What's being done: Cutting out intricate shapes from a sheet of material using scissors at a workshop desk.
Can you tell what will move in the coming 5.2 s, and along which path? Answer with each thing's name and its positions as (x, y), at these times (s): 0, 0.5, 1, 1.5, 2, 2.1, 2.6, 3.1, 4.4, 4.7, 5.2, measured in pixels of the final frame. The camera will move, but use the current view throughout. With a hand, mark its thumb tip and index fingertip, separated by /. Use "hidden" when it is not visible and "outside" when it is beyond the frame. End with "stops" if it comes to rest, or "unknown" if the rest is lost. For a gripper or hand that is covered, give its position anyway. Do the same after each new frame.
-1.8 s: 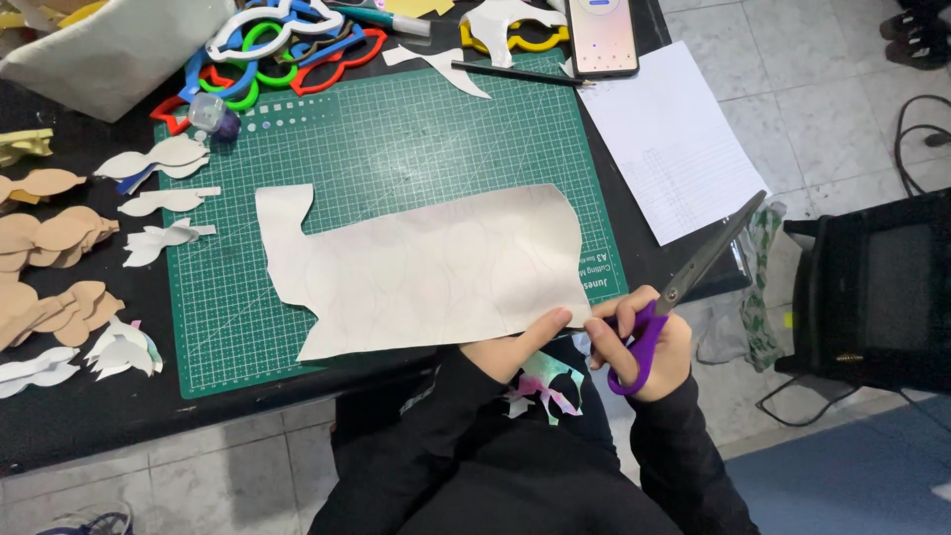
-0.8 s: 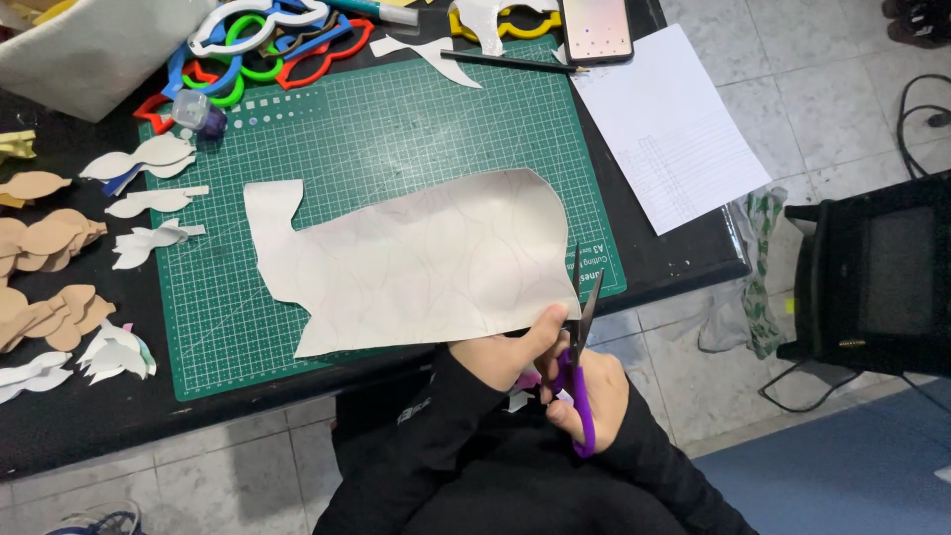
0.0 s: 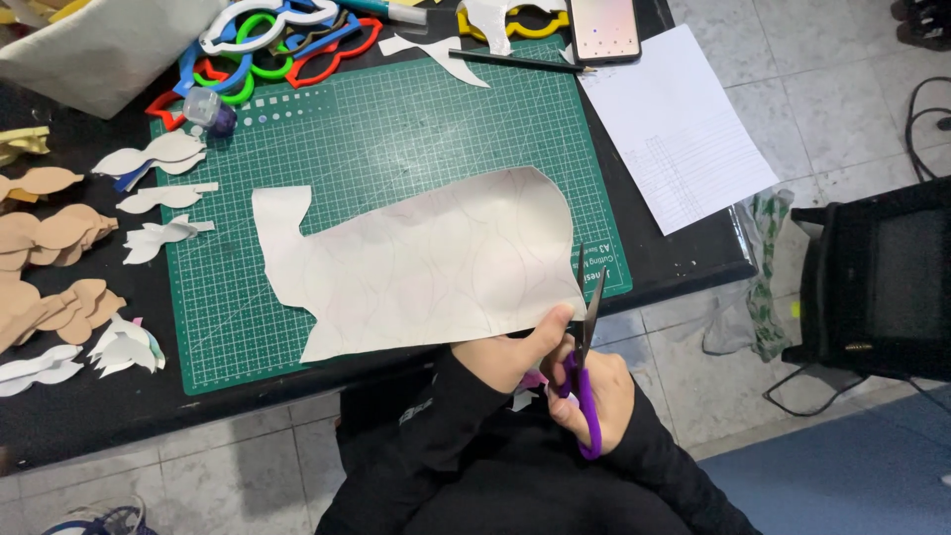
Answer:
large white sheet with traced outlines: (428, 267) (430, 266) (432, 263) (433, 263) (430, 257) (433, 256) (440, 254) (443, 247) (433, 236) stops
purple-handled scissors: (580, 360) (583, 363) (586, 364) (589, 366) (586, 367) (586, 366) (589, 363) (592, 364) (599, 359) stops
left hand: (565, 308)/(543, 280) (564, 308)/(540, 271) (564, 315)/(552, 282) (565, 312)/(552, 275) (562, 308)/(540, 263) (564, 312)/(543, 267) (565, 311)/(550, 268) (555, 305)/(533, 253) (562, 315)/(527, 248) (562, 313)/(541, 261) (562, 313)/(538, 254)
right hand: (551, 400)/(560, 392) (559, 408)/(570, 398) (563, 407)/(567, 394) (564, 409)/(576, 399) (567, 416)/(578, 403) (564, 414)/(575, 399) (568, 413)/(581, 398) (572, 416)/(586, 400) (587, 421)/(597, 397) (591, 420)/(604, 394) (594, 421)/(614, 396)

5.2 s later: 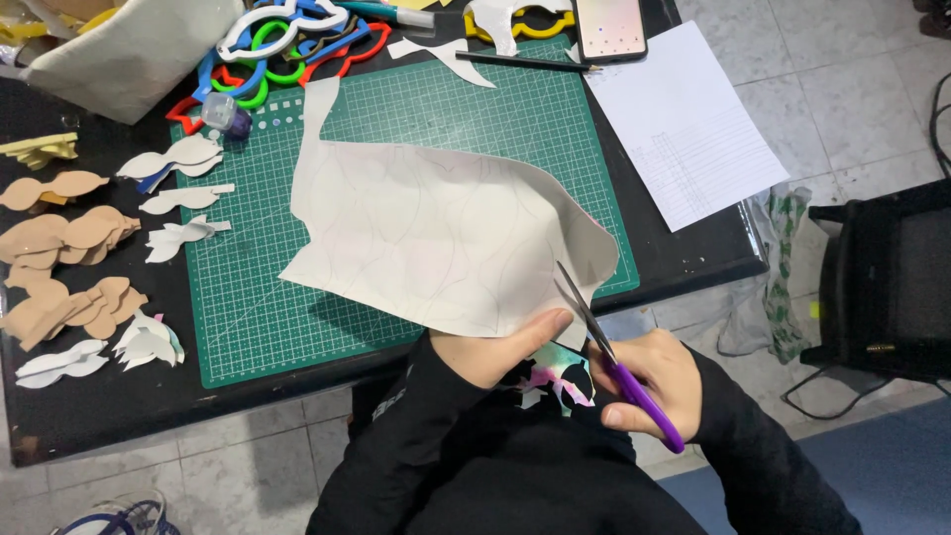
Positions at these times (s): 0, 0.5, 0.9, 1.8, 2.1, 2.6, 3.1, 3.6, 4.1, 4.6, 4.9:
large white sheet with traced outlines: (441, 235) (446, 235) (453, 234) (459, 239) (465, 245) (425, 277) (415, 304) (411, 303) (419, 305) (423, 304) (450, 304)
purple-handled scissors: (608, 354) (611, 354) (610, 351) (611, 353) (610, 350) (593, 346) (586, 353) (585, 352) (589, 356) (587, 357) (593, 349)
left hand: (565, 312)/(541, 255) (569, 320)/(546, 254) (571, 326)/(550, 256) (571, 328)/(548, 257) (577, 331)/(556, 270) (553, 310)/(521, 267) (564, 312)/(556, 362) (561, 312)/(568, 348) (563, 314)/(563, 300) (562, 318)/(573, 332) (554, 399)/(554, 378)
right hand: (598, 419)/(620, 395) (608, 416)/(626, 391) (611, 418)/(621, 389) (607, 416)/(625, 391) (606, 415)/(626, 389) (573, 400)/(570, 393) (559, 391)/(551, 389) (559, 390)/(552, 378) (560, 389)/(555, 376) (560, 389)/(563, 377) (568, 381)/(546, 340)

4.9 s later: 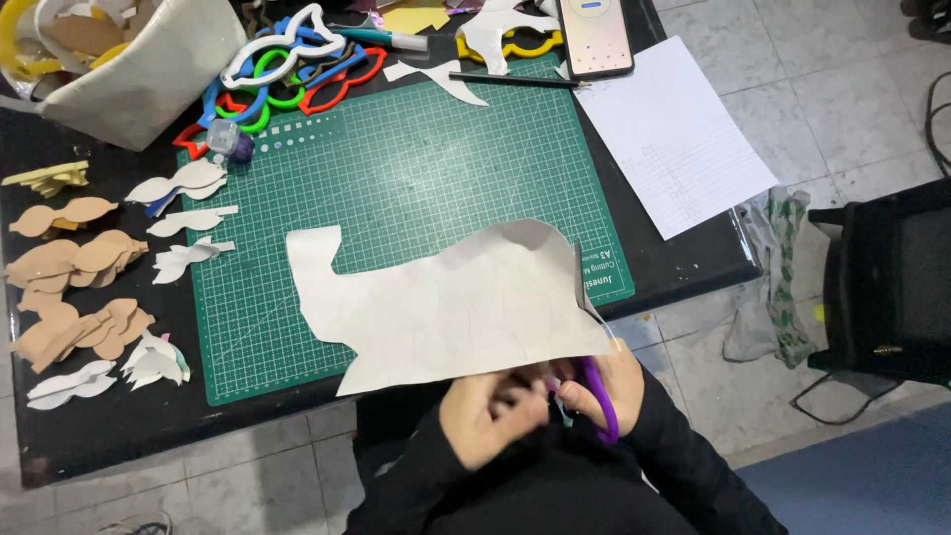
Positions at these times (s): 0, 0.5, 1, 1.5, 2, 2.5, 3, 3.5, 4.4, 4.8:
large white sheet with traced outlines: (446, 314) (463, 321) (471, 326) (477, 333) (483, 339) (484, 341) (487, 343) (488, 345) stops
left hand: (548, 403)/(550, 383) (526, 265)/(529, 244) (526, 243)/(476, 283) (534, 255)/(502, 284) (530, 262)/(504, 295) (528, 264)/(476, 300) (529, 267)/(476, 301) (528, 270)/(495, 306) stops
right hand: (562, 385)/(542, 346) (556, 396)/(567, 394) (552, 378)/(555, 375) (574, 394)/(547, 384) (561, 386)/(544, 332) (555, 380)/(541, 347) (561, 377)/(554, 405) (565, 380)/(570, 415) (576, 387)/(579, 405) (577, 388)/(590, 413)

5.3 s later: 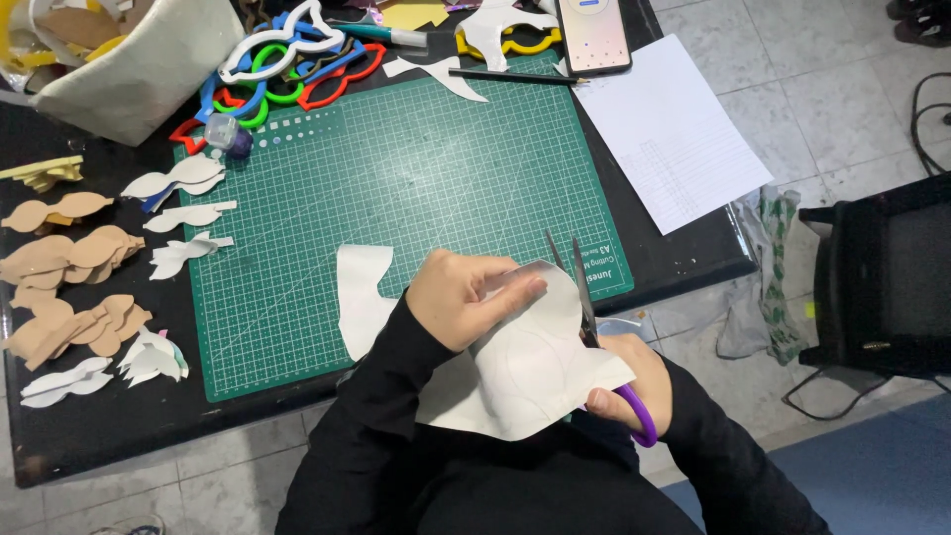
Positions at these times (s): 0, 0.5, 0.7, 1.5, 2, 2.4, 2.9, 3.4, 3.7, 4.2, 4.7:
large white sheet with traced outlines: (490, 357) (488, 358) (488, 360) (488, 365) (488, 373) (489, 374) (490, 379) (488, 383) stops
purple-handled scissors: (597, 349) (601, 352) (600, 352) (606, 351) (608, 352) (613, 353) stops
left hand: (539, 285)/(504, 311) (538, 286)/(508, 310) (537, 288)/(502, 311) (545, 294)/(487, 312) (552, 299)/(517, 326) (552, 300)/(532, 324) (556, 307)/(510, 332) (556, 313)/(507, 335) (548, 307)/(530, 330) (554, 313)/(499, 333) (547, 312)/(540, 314)
right hand: (586, 394)/(590, 384) (585, 395)/(594, 389) (591, 396)/(588, 387) (597, 400)/(615, 388) (604, 406)/(613, 391) (600, 407)/(623, 395) (610, 407)/(625, 391) (614, 417)/(642, 394) (618, 416)/(642, 394) (615, 414)/(637, 392) (615, 415)/(647, 388)

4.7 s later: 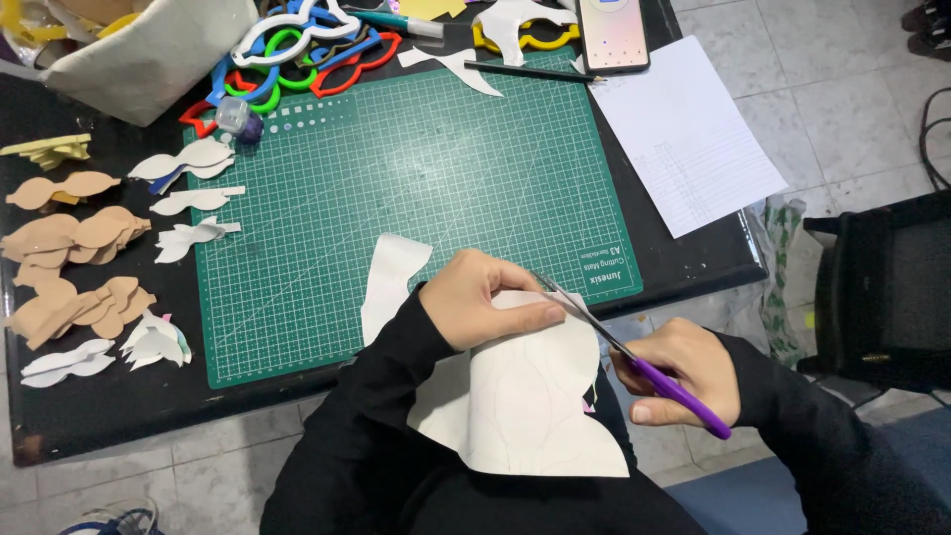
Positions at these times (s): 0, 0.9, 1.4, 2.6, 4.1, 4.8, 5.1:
large white sheet with traced outlines: (490, 382) (492, 386) (495, 386) (506, 378) (457, 305) (461, 267) (454, 269)
purple-handled scissors: (627, 355) (626, 353) (625, 353) (597, 321) (632, 314) (607, 308) (595, 378)
left hand: (559, 310)/(550, 312) (564, 316)/(554, 317) (565, 310)/(563, 310) (570, 298)/(571, 303) (448, 346)/(463, 362) (543, 334)/(539, 360) (521, 339)/(530, 330)
right hand: (623, 416)/(655, 390) (619, 414)/(648, 386) (620, 410)/(650, 387) (595, 395)/(593, 382) (584, 344)/(613, 348) (543, 340)/(578, 342) (575, 424)/(581, 412)

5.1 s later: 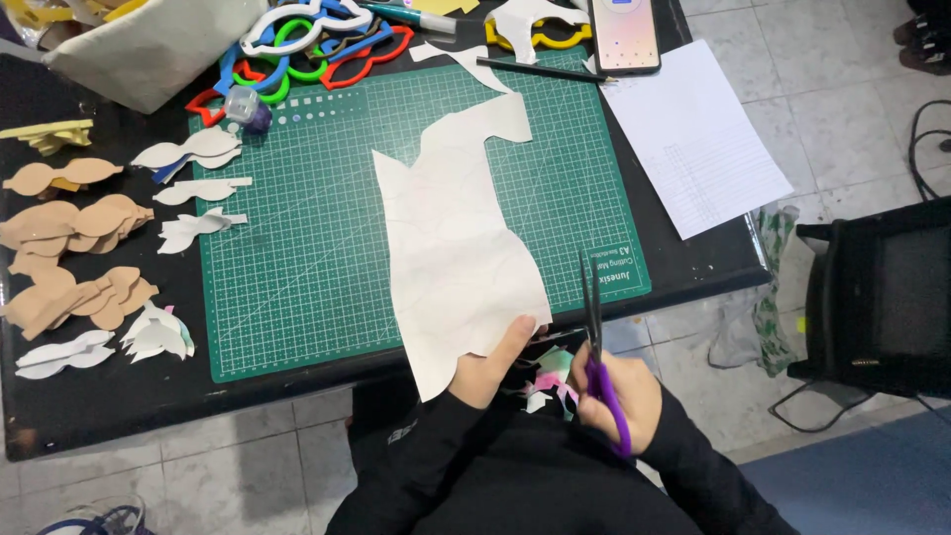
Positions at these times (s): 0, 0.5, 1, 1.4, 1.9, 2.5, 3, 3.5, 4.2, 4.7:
large white sheet with traced outlines: (461, 250) (464, 250) (472, 252) (476, 253) (482, 243) (495, 246) (503, 262) stops
purple-handled scissors: (596, 358) (564, 374) (568, 375) (569, 376) (569, 381) (540, 395) (540, 402) stops
left hand: (526, 318)/(534, 311) (531, 317)/(527, 295) (537, 322)/(542, 317) (537, 320)/(541, 311) (525, 334)/(522, 310) (493, 358)/(501, 357) (493, 370)/(499, 374) (492, 375)/(498, 386) (494, 376)/(500, 387) (496, 379)/(501, 397)
right hand: (577, 401)/(581, 392) (549, 423)/(553, 410) (551, 420)/(559, 410) (548, 417)/(563, 415) (550, 426)/(566, 420) (533, 451)/(555, 431) (543, 455)/(554, 434) (545, 458)/(556, 434) (545, 460)/(566, 435) (544, 459)/(557, 435)

